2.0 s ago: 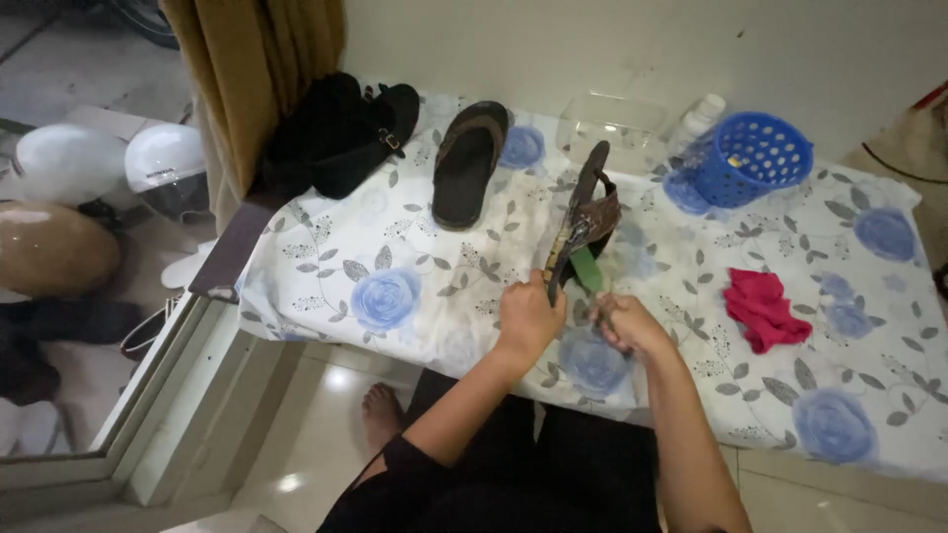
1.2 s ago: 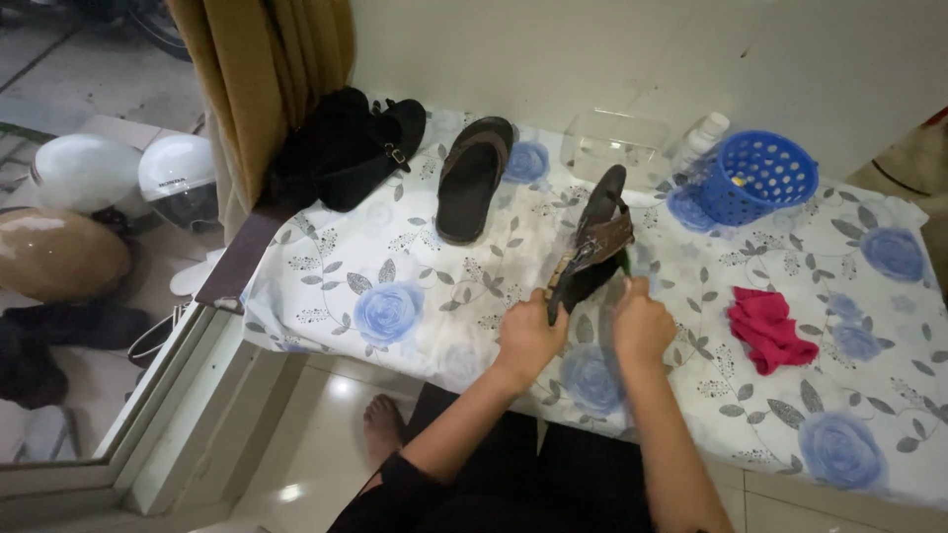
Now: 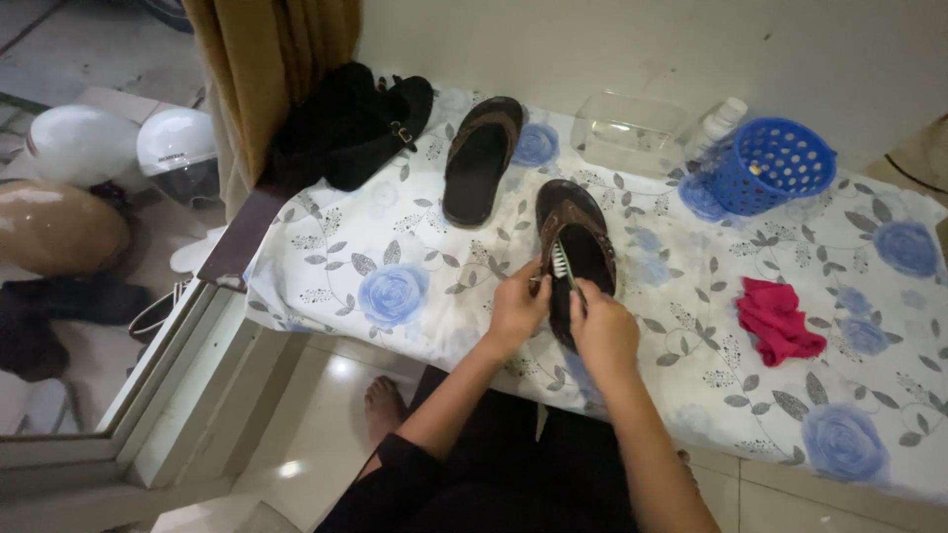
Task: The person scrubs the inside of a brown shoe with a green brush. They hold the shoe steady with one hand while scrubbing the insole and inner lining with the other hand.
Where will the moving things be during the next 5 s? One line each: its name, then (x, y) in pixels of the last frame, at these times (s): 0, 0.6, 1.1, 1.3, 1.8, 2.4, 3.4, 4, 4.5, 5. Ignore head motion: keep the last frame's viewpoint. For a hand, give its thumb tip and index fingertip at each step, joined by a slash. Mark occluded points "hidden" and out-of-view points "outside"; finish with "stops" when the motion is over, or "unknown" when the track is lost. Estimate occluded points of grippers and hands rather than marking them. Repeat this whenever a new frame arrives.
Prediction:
brown flip-flop sandal: (578, 258) (579, 257) (580, 260) (585, 250) (585, 243) (589, 241) (584, 243) (585, 237) stops
green scrubbing brush: (564, 269) (562, 298) (575, 289) (655, 209) (637, 125) (658, 139) (572, 263) (567, 232) stops
left hand: (551, 278)/(544, 258) (545, 280)/(541, 257) (550, 268)/(544, 246) (556, 252)/(551, 235) (561, 250)/(554, 236) (561, 250)/(554, 233) (546, 243)/(549, 232) stops
right hand: (571, 295)/(578, 287) (567, 340)/(571, 316) (592, 332)/(583, 323) (672, 239)/(662, 241) (650, 130)/(652, 142) (659, 160)/(666, 153) (580, 300)/(580, 278) (569, 267)/(572, 240) (567, 269)/(573, 242) (575, 265)/(575, 236)

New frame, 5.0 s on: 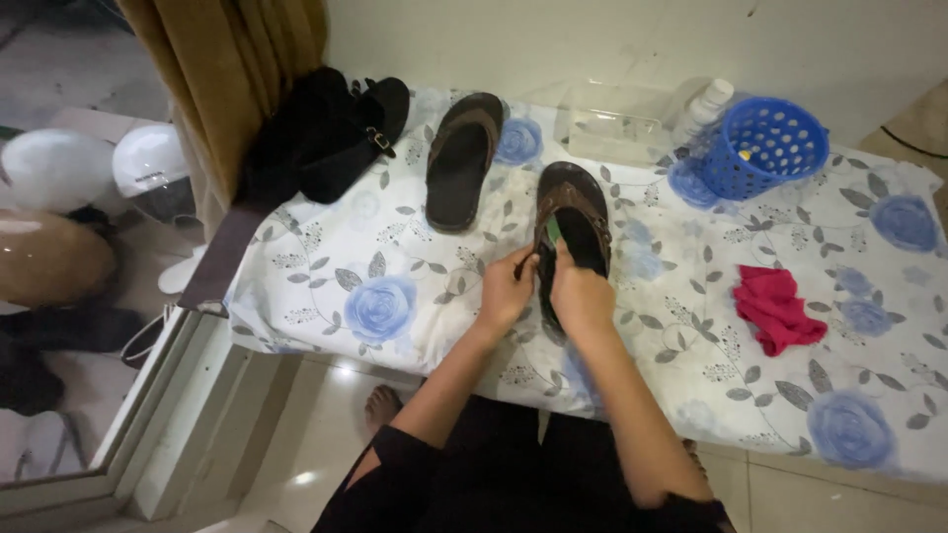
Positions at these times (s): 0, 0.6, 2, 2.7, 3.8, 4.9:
green scrubbing brush: (554, 234) (553, 263) (548, 237) (552, 257) (550, 239) (551, 238)
left hand: (536, 253)/(537, 244) (534, 253)/(536, 243) (537, 260)/(537, 244) (539, 261)/(538, 243) (536, 259)/(534, 244) (528, 267)/(533, 225)
right hand: (563, 273)/(562, 242) (558, 300)/(557, 274) (555, 258)/(547, 243) (554, 317)/(556, 279) (557, 277)/(556, 251) (564, 247)/(546, 241)

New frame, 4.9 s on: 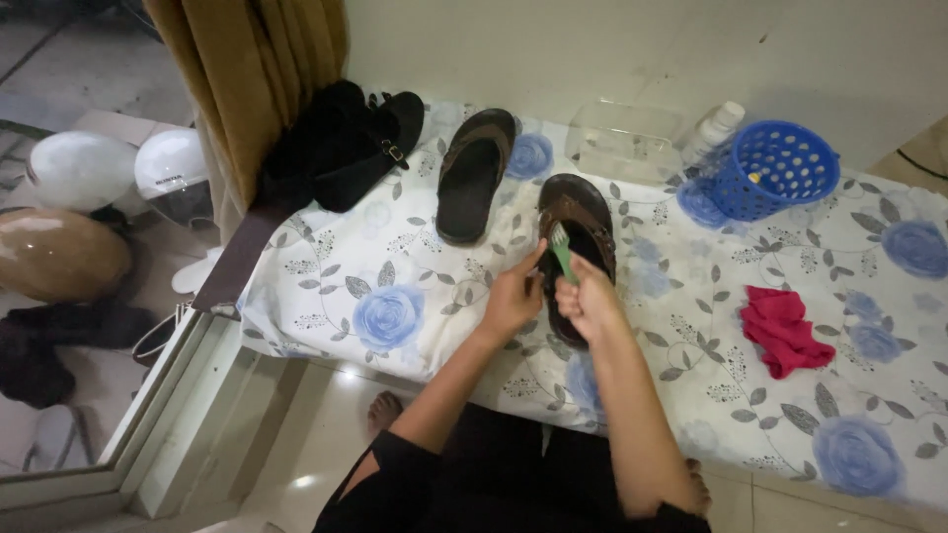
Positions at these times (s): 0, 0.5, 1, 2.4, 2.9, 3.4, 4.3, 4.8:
right hand: (575, 262)/(558, 255) (576, 262)/(557, 251) (574, 285)/(561, 267) (556, 292)/(559, 270) (557, 303)/(557, 279) (558, 298)/(553, 273) (558, 290)/(560, 259) (555, 289)/(556, 261)

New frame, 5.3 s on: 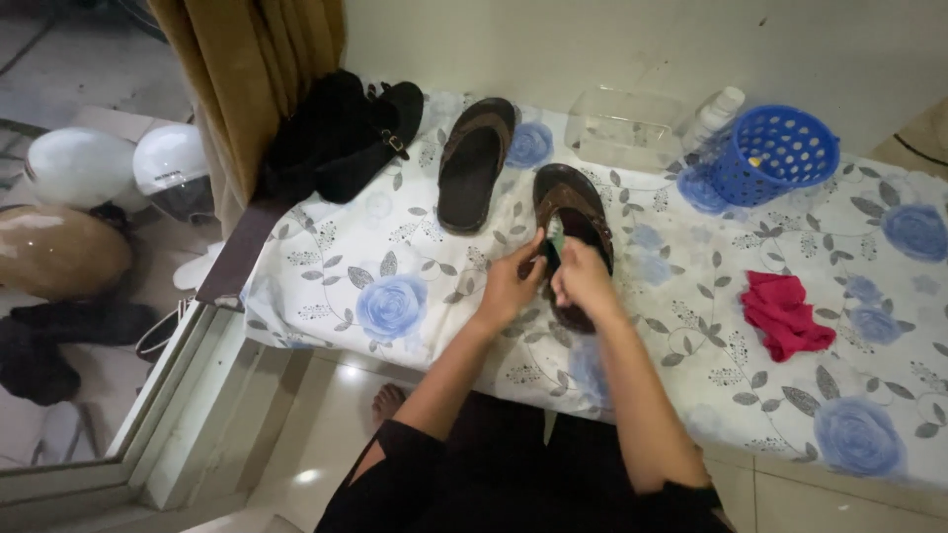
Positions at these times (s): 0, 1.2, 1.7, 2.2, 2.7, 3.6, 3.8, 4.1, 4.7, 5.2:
green scrubbing brush: (557, 237) (558, 225) (562, 221) (562, 221) (562, 224) (578, 223) (574, 223) (569, 225) (574, 222) (589, 234)
right hand: (567, 246)/(557, 238) (569, 229)/(549, 238) (576, 225)/(552, 232) (571, 226)/(550, 231) (572, 227)/(550, 232) (587, 227)/(566, 227) (582, 228)/(562, 231) (579, 231)/(557, 236) (585, 223)/(563, 226) (597, 243)/(577, 241)

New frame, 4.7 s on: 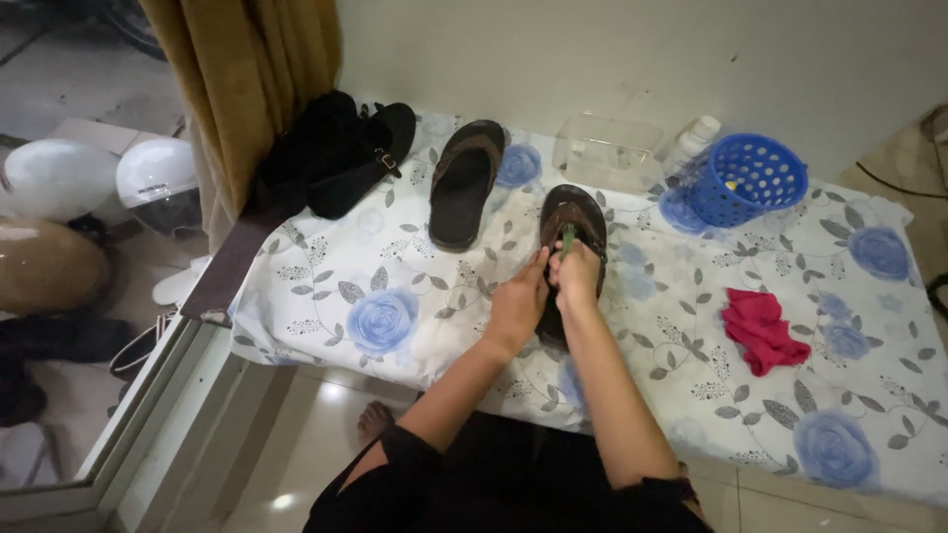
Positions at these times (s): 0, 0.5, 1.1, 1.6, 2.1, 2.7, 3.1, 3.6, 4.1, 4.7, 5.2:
green scrubbing brush: (567, 240) (582, 252) (563, 252) (572, 251) (571, 259) (578, 264) (580, 264) (582, 261) (577, 260) (638, 170) (625, 153)
left hand: (540, 280)/(547, 246) (544, 282)/(550, 252) (547, 253)/(548, 230) (531, 257)/(542, 232) (534, 265)/(547, 241) (540, 268)/(551, 243) (539, 268)/(549, 244) (537, 269)/(549, 244) (542, 273)/(554, 247) (548, 260)/(538, 225) (568, 359)/(539, 288)
right hand: (578, 241)/(557, 243) (590, 260)/(570, 258) (574, 270)/(555, 274) (582, 268)/(561, 270) (582, 279)/(562, 281) (588, 285)/(568, 286) (590, 283)/(568, 280) (590, 279)/(570, 278) (588, 273)/(568, 275) (659, 198)/(658, 203) (644, 161)/(651, 161)

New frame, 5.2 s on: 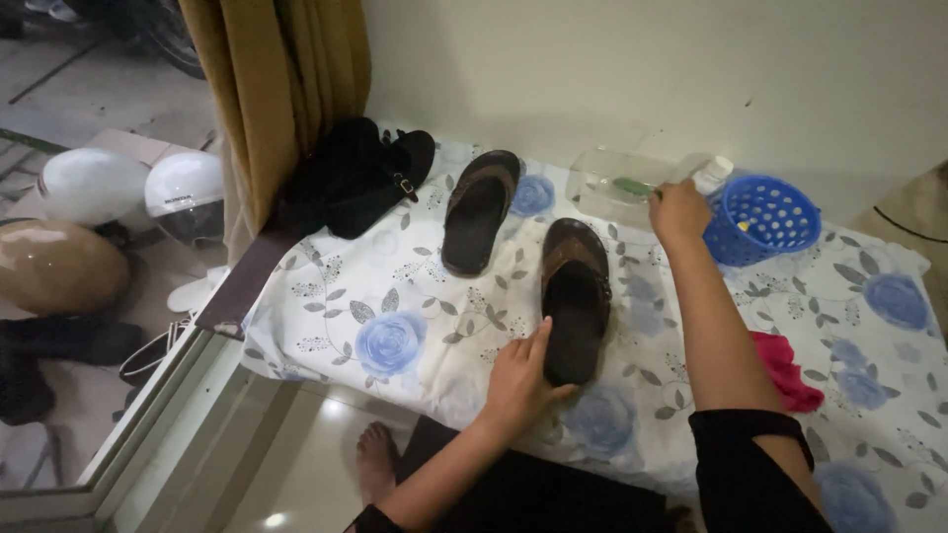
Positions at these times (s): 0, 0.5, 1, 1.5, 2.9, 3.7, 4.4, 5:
green scrubbing brush: (635, 188) (651, 191) (652, 204) (586, 342) (568, 360) (580, 360) (568, 356) (568, 356)
left hand: (573, 391)/(546, 318) (583, 387)/(560, 325) (583, 388)/(566, 330) (574, 388)/(544, 324) stops
right hand: (654, 196)/(661, 196) (662, 216)/(669, 205) (658, 230)/(661, 216) (595, 390)/(593, 362) (573, 414)/(568, 384) (582, 414)/(581, 379) (568, 411)/(572, 371) (572, 406)/(573, 368)

